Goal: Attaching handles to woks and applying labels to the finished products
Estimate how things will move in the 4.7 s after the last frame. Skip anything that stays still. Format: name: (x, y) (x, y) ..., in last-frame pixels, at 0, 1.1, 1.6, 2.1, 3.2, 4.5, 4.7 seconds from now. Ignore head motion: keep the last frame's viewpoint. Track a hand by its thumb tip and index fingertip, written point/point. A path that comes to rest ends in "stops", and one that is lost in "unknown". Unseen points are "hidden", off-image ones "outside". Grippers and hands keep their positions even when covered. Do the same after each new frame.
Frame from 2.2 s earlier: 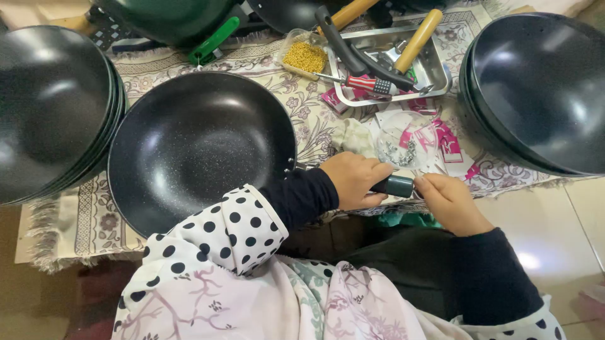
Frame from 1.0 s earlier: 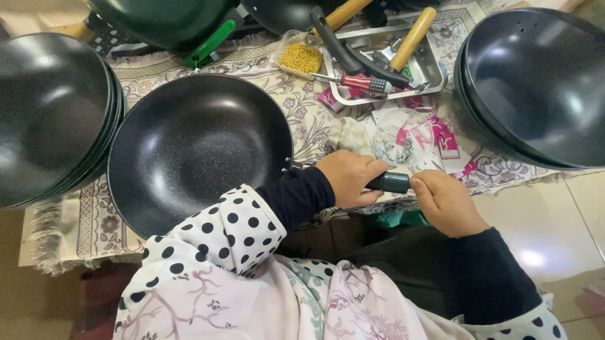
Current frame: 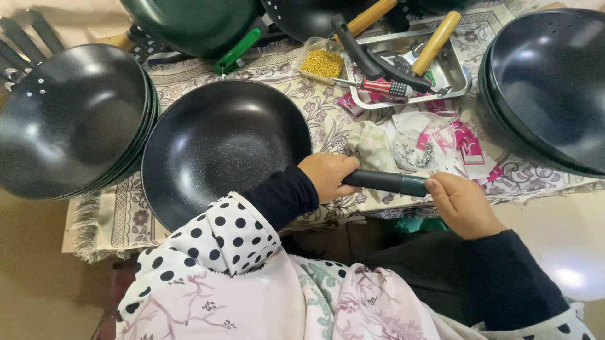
left hand: (357, 191)/(354, 168) (410, 208)/(422, 174) (412, 199)/(419, 168) (416, 197)/(409, 176) (417, 200)/(410, 178) (359, 191)/(354, 173) (361, 192)/(352, 174)
right hand: (431, 183)/(427, 191) (432, 168)/(422, 184) (429, 167)/(425, 172) (429, 193)/(432, 181) (433, 198)/(431, 186) (433, 193)/(431, 173) (436, 193)/(428, 176)

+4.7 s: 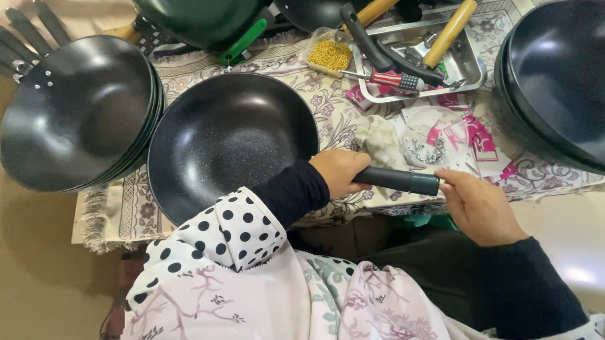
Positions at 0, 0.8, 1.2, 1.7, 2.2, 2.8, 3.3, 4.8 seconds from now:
right hand: (448, 189)/(440, 172) (436, 198)/(432, 171) (430, 203)/(434, 177) (440, 198)/(440, 171) (425, 204)/(429, 175) (428, 196)/(426, 174) (426, 195)/(423, 176) (422, 199)/(426, 174)

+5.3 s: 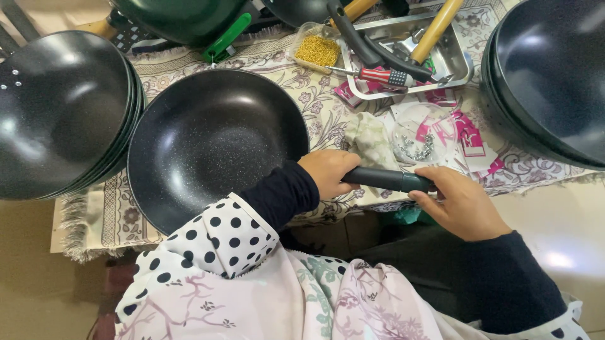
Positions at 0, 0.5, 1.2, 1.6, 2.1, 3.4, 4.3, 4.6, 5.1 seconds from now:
right hand: (415, 196)/(417, 171) (425, 190)/(422, 170) (440, 177)/(437, 198) (437, 178)/(439, 200) (437, 196)/(431, 189) (439, 195)/(435, 183) (436, 200)/(430, 187) (436, 200)/(430, 185) (435, 198)/(432, 190)

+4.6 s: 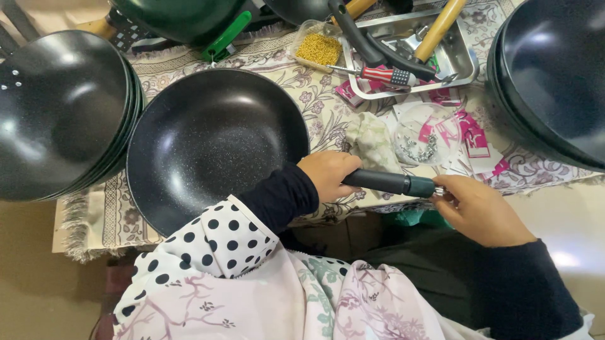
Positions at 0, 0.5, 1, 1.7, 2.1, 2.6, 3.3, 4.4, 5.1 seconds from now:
right hand: (440, 202)/(434, 186) (439, 200)/(436, 192) (442, 199)/(435, 188) (436, 197)/(429, 194) (436, 197)/(429, 197) (437, 196)/(429, 199) (437, 196)/(428, 194) (436, 195)/(430, 197) (436, 194)/(432, 199)

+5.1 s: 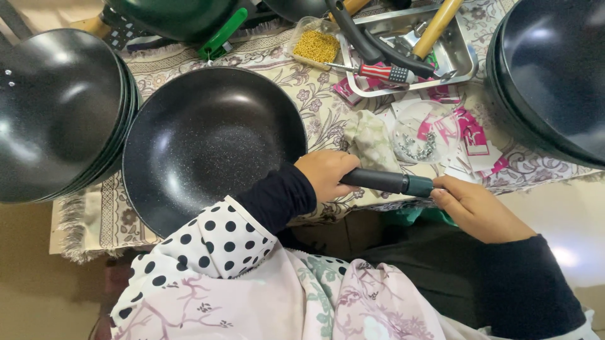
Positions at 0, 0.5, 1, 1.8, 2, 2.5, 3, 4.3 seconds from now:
right hand: (435, 193)/(431, 198) (436, 191)/(442, 208) (435, 186)/(430, 207) (438, 179)/(442, 204) (443, 185)/(438, 175) (442, 198)/(438, 188) (438, 198)/(433, 197) (434, 209)/(431, 188)

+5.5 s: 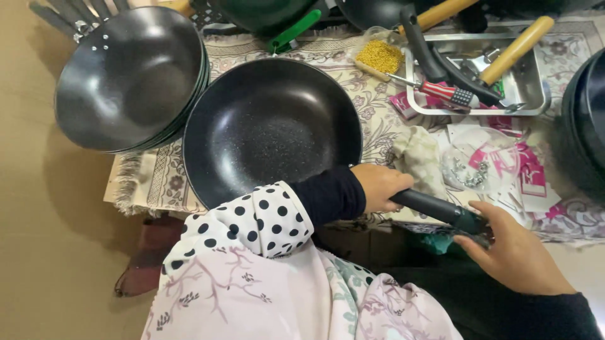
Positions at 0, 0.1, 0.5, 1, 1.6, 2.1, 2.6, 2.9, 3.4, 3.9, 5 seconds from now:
black speckled wok with handle: (272, 140) (273, 139) (284, 133) (282, 128) (274, 125) stops
metal hanging ring screw: (491, 232) hidden hidden hidden (472, 235) (478, 237) stops
left hand: (399, 206)/(402, 190) (399, 207)/(403, 189) (400, 215)/(410, 199) (399, 206)/(405, 190) (439, 232)/(450, 205) (439, 232)/(445, 207) stops
right hand: (460, 244)/(475, 202) (463, 241)/(471, 209) (471, 255)/(478, 224) (466, 217)/(463, 228) (478, 208)/(465, 212) (457, 248)/(481, 224) (463, 242)/(481, 222) (466, 241)/(482, 226) (486, 248)/(482, 240) (474, 249)/(488, 228) (473, 241)/(488, 223)

